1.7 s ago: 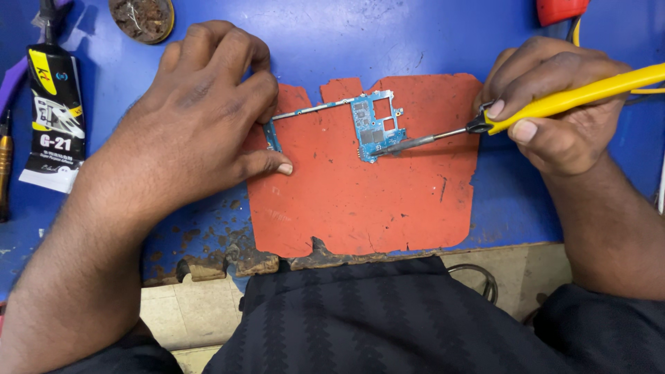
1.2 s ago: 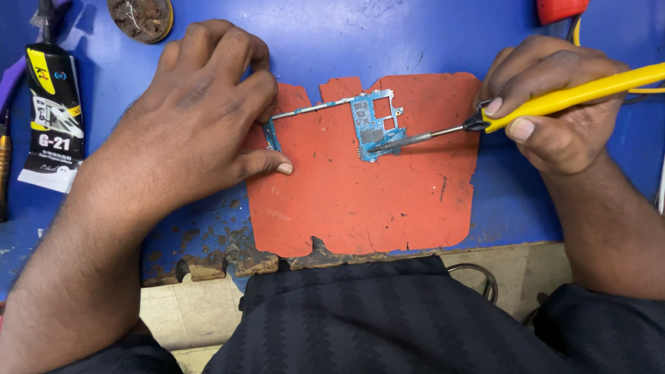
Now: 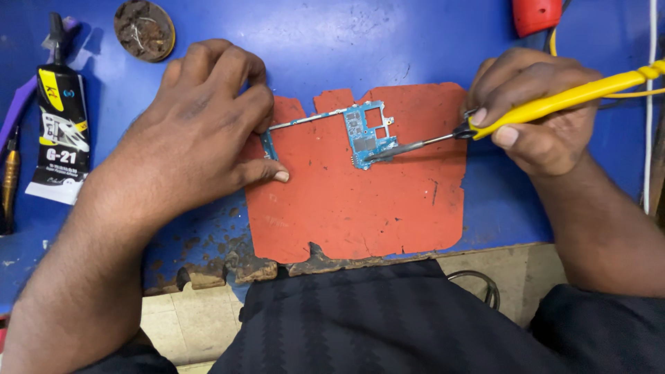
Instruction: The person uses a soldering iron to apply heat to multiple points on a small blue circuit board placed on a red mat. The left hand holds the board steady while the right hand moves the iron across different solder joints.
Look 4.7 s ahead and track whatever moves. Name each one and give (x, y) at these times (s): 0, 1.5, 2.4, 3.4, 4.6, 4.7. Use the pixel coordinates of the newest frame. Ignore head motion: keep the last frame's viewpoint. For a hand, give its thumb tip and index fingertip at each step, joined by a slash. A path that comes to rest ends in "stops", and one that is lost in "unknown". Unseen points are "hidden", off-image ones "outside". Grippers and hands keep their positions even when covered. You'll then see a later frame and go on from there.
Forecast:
yellow soldering iron: (536, 109) (529, 110) (525, 117) (542, 104) (540, 88) (540, 86)
left hand: (277, 181)/(255, 118) (276, 180)/(255, 118) (275, 180)/(253, 120) (275, 182)/(254, 117) (271, 177)/(252, 106) (270, 177)/(250, 106)
right hand: (496, 133)/(485, 118) (492, 136)/(480, 120) (484, 139)/(475, 125) (506, 128)/(498, 109) (502, 112)/(489, 102) (500, 109)/(487, 99)

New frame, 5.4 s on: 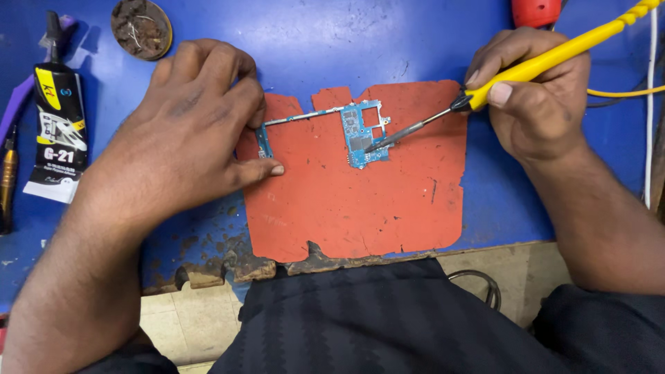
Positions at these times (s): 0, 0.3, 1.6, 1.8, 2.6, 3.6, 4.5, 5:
yellow soldering iron: (524, 72) (524, 74) (525, 75) (517, 79) (519, 79) (516, 87) (522, 96) (521, 99)
left hand: (269, 173)/(249, 111) (269, 174)/(249, 112) (282, 175)/(266, 101) (282, 152)/(276, 101) (286, 123)/(275, 115) (289, 122)/(274, 116) (288, 126)/(277, 116) (284, 128)/(276, 114)
right hand: (497, 89)/(486, 83) (500, 91)/(487, 85) (499, 89)/(488, 79) (489, 93)/(482, 84) (491, 92)/(481, 86) (486, 104)/(480, 96) (493, 113)/(484, 98) (492, 117)/(482, 101)

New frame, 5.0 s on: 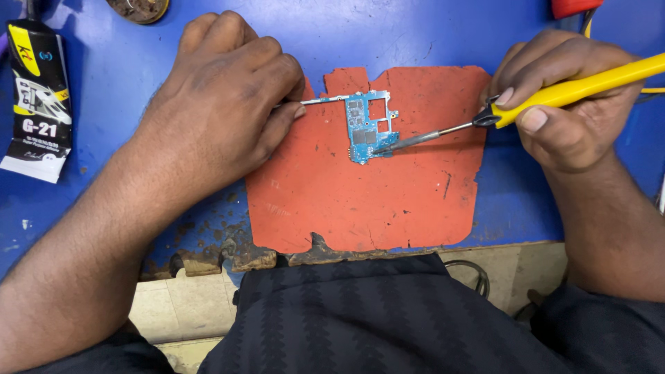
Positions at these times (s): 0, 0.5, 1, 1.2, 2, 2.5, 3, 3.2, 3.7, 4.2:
right hand: (527, 114)/(515, 94) (528, 115)/(515, 96) (520, 117)/(511, 100) (521, 119)/(511, 101) (516, 118)/(505, 106) (527, 114)/(516, 99) stops

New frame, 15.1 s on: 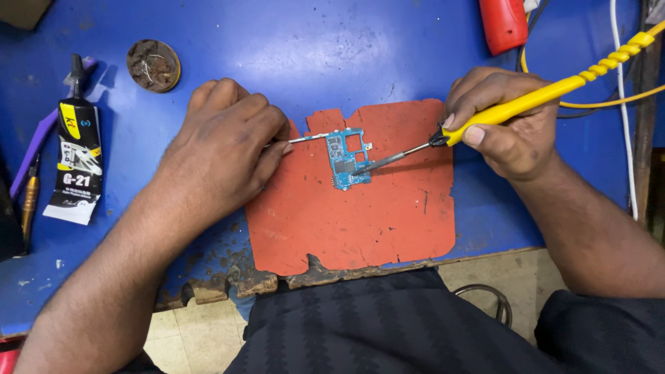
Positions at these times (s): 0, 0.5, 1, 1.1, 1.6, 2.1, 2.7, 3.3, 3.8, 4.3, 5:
yellow soldering iron: (502, 111) (497, 110) (496, 105) (496, 102) (496, 105) (494, 104) (494, 104) (492, 105) stops
right hand: (471, 133)/(461, 126) (463, 122)/(458, 113) (460, 112)/(460, 105) (460, 111)/(460, 104) (460, 110)/(460, 109) (457, 112)/(455, 114) (459, 111)/(459, 104) (457, 112)/(455, 111) stops

